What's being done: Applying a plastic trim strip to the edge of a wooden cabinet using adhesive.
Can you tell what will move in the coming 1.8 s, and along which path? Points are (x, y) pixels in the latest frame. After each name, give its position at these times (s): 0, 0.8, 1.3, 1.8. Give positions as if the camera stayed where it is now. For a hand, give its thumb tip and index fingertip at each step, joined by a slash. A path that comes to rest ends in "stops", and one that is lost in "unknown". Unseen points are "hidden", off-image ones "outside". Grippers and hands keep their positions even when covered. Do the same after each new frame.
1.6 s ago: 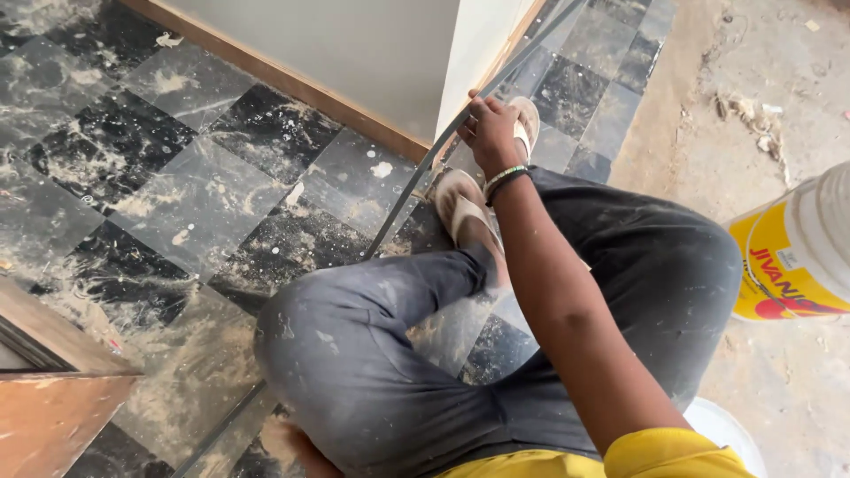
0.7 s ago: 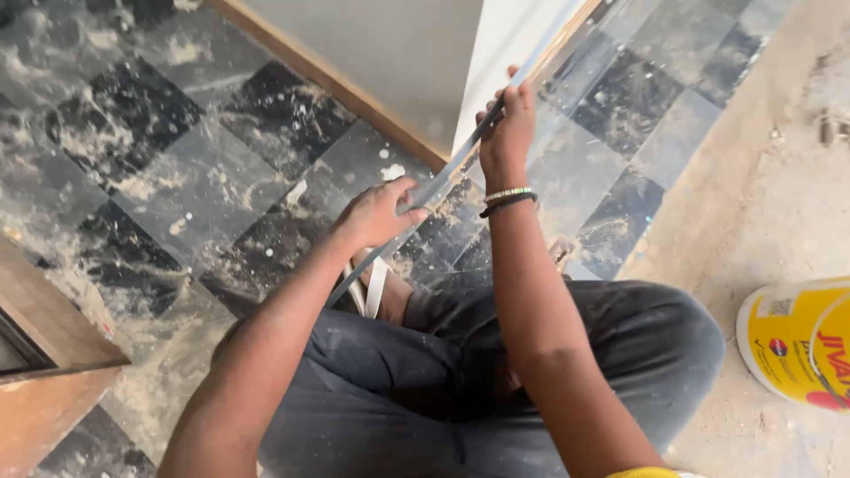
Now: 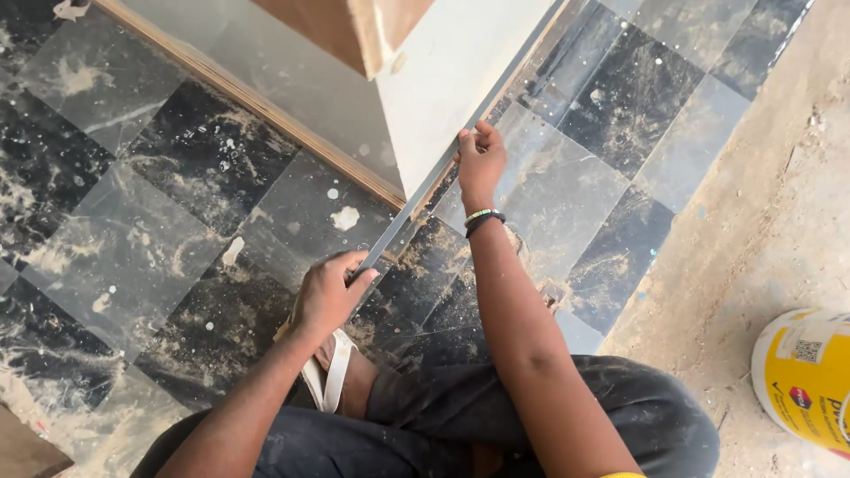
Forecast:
long grey plastic trim strip: (452, 151) (471, 128) (484, 116) (683, 251)
left hand: (374, 273)/(366, 254) (398, 247)/(387, 235) (410, 231)/(402, 223) (453, 278)/(455, 261)
right hand: (466, 129)/(475, 121) (456, 141)/(482, 115) (459, 142)/(474, 125) outside

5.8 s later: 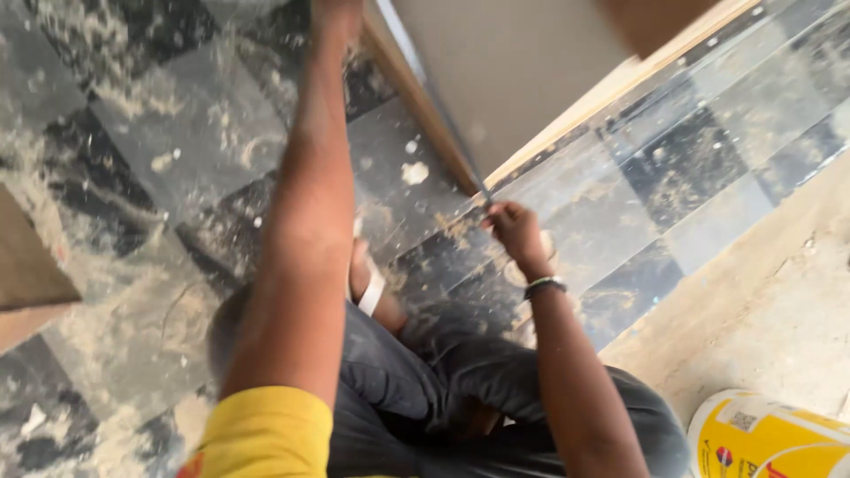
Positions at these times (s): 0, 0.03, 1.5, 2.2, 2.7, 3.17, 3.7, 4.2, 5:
long grey plastic trim strip: (409, 60) (405, 57) (432, 104) (435, 111) (444, 109) (440, 103) (437, 99) (430, 81) (412, 34)
left hand: outside outside/(366, 21) (437, 112)/(409, 91) (434, 103)/(416, 84) (441, 103)/(420, 87) (441, 104)/(428, 93) (438, 103)/(428, 93) (440, 90)/(426, 84) (416, 44)/(411, 38)
right hand: (492, 206)/(486, 208) (490, 207)/(484, 210) (494, 175)/(506, 180) (516, 186)/(526, 183) (504, 178)/(507, 186) (504, 177)/(501, 188) (500, 178)/(505, 190) (489, 191)/(503, 161) (491, 195)/(505, 167)

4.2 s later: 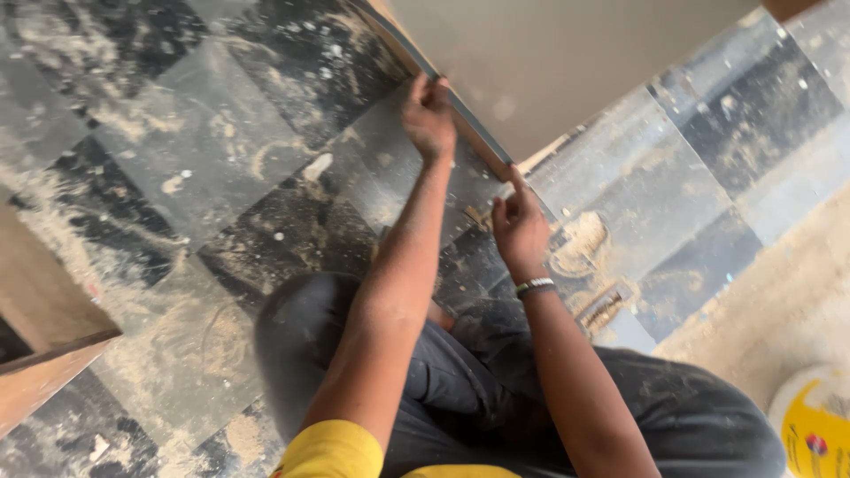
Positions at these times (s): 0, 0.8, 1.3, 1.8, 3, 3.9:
long grey plastic trim strip: (430, 72) (401, 12) (398, 33) (405, 85) (353, 77) hidden
left hand: (443, 81)/(427, 73) (416, 25)/(411, 17) (404, 38)/(403, 38) (438, 107)/(433, 111) (434, 141)/(430, 145) (572, 154)/(547, 155)
right hand: (498, 201)/(515, 167) (501, 205)/(517, 173) (494, 206)/(512, 169) (502, 207)/(517, 179) (528, 214)/(540, 194) (556, 198)/(559, 189)

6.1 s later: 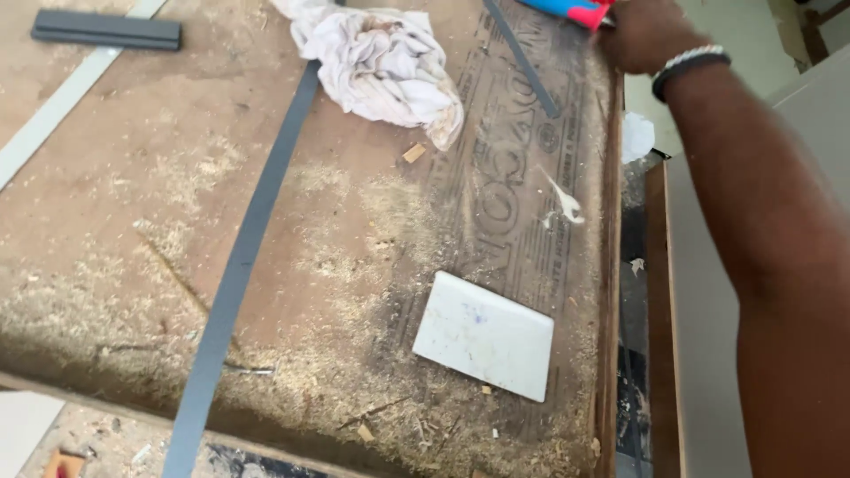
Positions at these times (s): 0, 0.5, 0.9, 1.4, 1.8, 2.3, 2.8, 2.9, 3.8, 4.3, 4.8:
blue and pink handled tool: (568, 8) (689, 328) outside outside outside outside outside outside outside outside outside

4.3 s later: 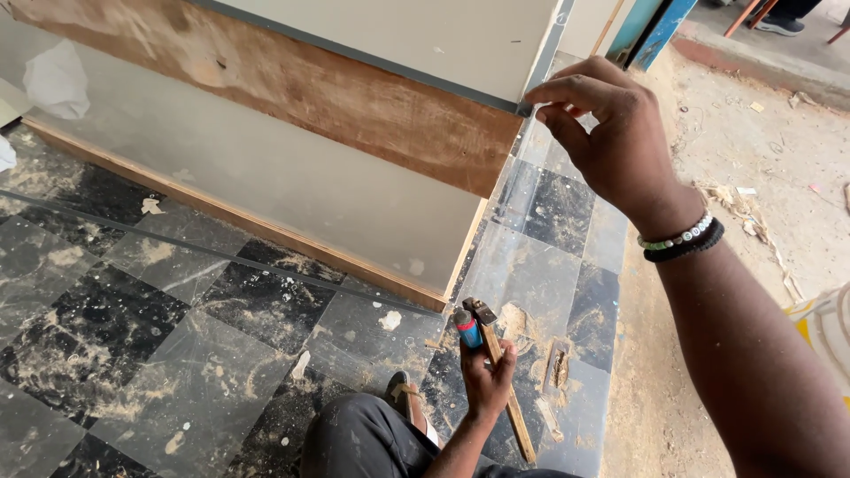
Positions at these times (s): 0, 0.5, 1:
right hand: (536, 112)/(530, 102) (536, 106)/(533, 100) (591, 100)/(582, 94)

